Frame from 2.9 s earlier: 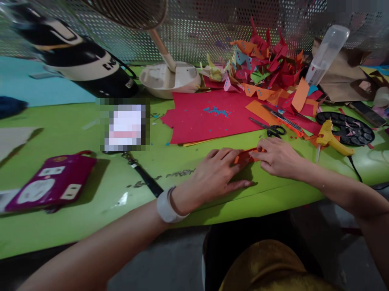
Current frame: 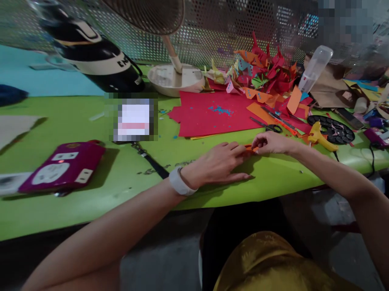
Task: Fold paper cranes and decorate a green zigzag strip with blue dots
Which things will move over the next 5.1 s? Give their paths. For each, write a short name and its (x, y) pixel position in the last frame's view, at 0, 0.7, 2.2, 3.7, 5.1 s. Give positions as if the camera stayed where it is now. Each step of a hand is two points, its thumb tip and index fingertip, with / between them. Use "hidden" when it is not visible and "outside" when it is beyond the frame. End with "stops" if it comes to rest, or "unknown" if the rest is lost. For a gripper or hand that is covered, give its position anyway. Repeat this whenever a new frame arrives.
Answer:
folded orange origami paper: (250, 150) (245, 151) (249, 135) (245, 145) (252, 139)
right hand: (255, 153)/(252, 150) (255, 153)/(252, 151) (248, 144)/(250, 145) (253, 141)/(249, 143) (256, 132)/(258, 123)

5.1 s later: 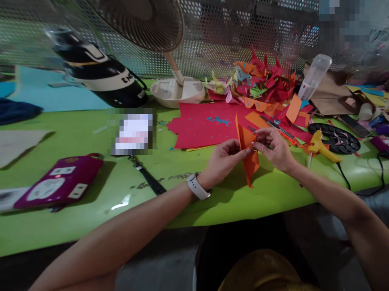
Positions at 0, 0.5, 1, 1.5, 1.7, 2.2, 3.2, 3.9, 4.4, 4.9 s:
left hand: (253, 151)/(246, 151) (254, 152)/(247, 151) (253, 151)/(246, 152) (254, 152)/(252, 148) (254, 153)/(253, 148) (253, 156)/(253, 150) (250, 158)/(252, 156) (248, 149)/(248, 148) (248, 151)/(249, 143) (249, 152)/(250, 142)
right hand: (252, 144)/(254, 134) (249, 145)/(255, 147) (248, 145)/(255, 147) (247, 145)/(255, 150) (247, 147)/(256, 151) (247, 147)/(257, 150) (249, 144)/(257, 148) (251, 144)/(255, 144) (253, 150)/(251, 147) (252, 151)/(255, 149)

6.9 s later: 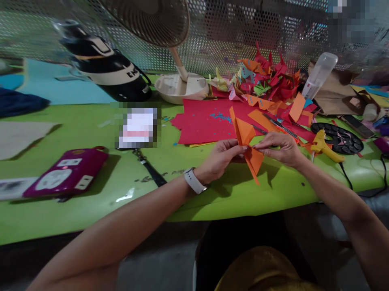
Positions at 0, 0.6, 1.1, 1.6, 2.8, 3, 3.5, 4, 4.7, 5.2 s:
folded orange origami paper: (248, 145) (248, 146) (247, 146) (249, 147) (249, 146) (249, 146) (250, 147) (250, 150) (249, 156) (249, 156)
left hand: (251, 148)/(249, 150) (250, 148)/(250, 150) (249, 147)/(250, 149) (250, 149)/(250, 151) (253, 150)/(249, 151) (254, 151)/(251, 151) (254, 152)/(253, 152) (252, 154)/(251, 154) (252, 157)/(250, 159) (251, 159)/(252, 158)
right hand: (258, 151)/(254, 150) (258, 149)/(253, 148) (258, 149)/(253, 146) (260, 153)/(254, 154) (259, 145)/(260, 153) (254, 147)/(262, 158) (254, 152)/(262, 158) (254, 154)/(262, 159) (254, 158)/(262, 162) (254, 159)/(262, 164)

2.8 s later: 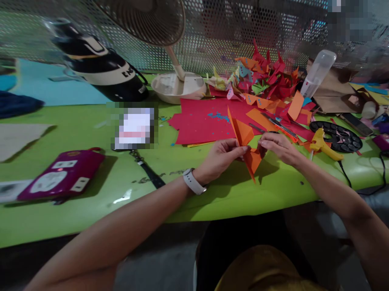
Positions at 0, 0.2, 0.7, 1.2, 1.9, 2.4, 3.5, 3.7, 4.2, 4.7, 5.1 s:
folded orange origami paper: (247, 145) (247, 146) (248, 147) (248, 150) (247, 155) (247, 156) (248, 154) (252, 154) (250, 150) (244, 142) (245, 143)
left hand: (251, 149)/(248, 151) (252, 150)/(250, 150) (253, 151)/(251, 151) (250, 154)/(250, 153) (251, 157)/(248, 158) (250, 159)/(251, 157) (248, 153)/(246, 158) (255, 156)/(254, 160) (254, 148)/(253, 154) (251, 141)/(246, 148) (250, 140)/(244, 149)
right hand: (257, 144)/(258, 152) (252, 147)/(261, 158) (252, 151)/(261, 157) (253, 153)/(260, 158) (252, 158)/(260, 161) (253, 159)/(261, 163) (254, 146)/(259, 156) (252, 145)/(258, 153) (249, 154)/(262, 159) (254, 153)/(248, 145) (253, 163)/(243, 162)

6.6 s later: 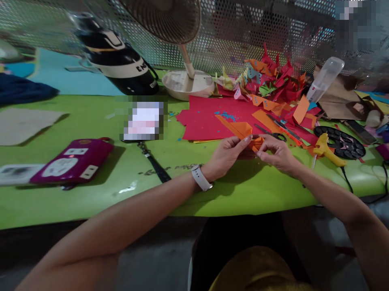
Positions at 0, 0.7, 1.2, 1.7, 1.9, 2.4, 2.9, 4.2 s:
folded orange origami paper: (247, 136) (248, 136) (248, 136) (245, 133) (243, 131) (245, 132) (245, 133) (262, 143)
left hand: (255, 137)/(254, 143) (255, 139)/(252, 148) (259, 148)/(256, 148) (256, 142)/(250, 145) (253, 138)/(248, 140) (254, 139)/(248, 133) (253, 140)/(248, 135) (260, 155)/(257, 159)
right hand: (256, 154)/(262, 159) (257, 154)/(263, 159) (257, 154)/(263, 158) (256, 151)/(257, 153) (262, 141)/(262, 137) (254, 147)/(253, 150) (252, 148)/(252, 151) (268, 143)/(275, 148)

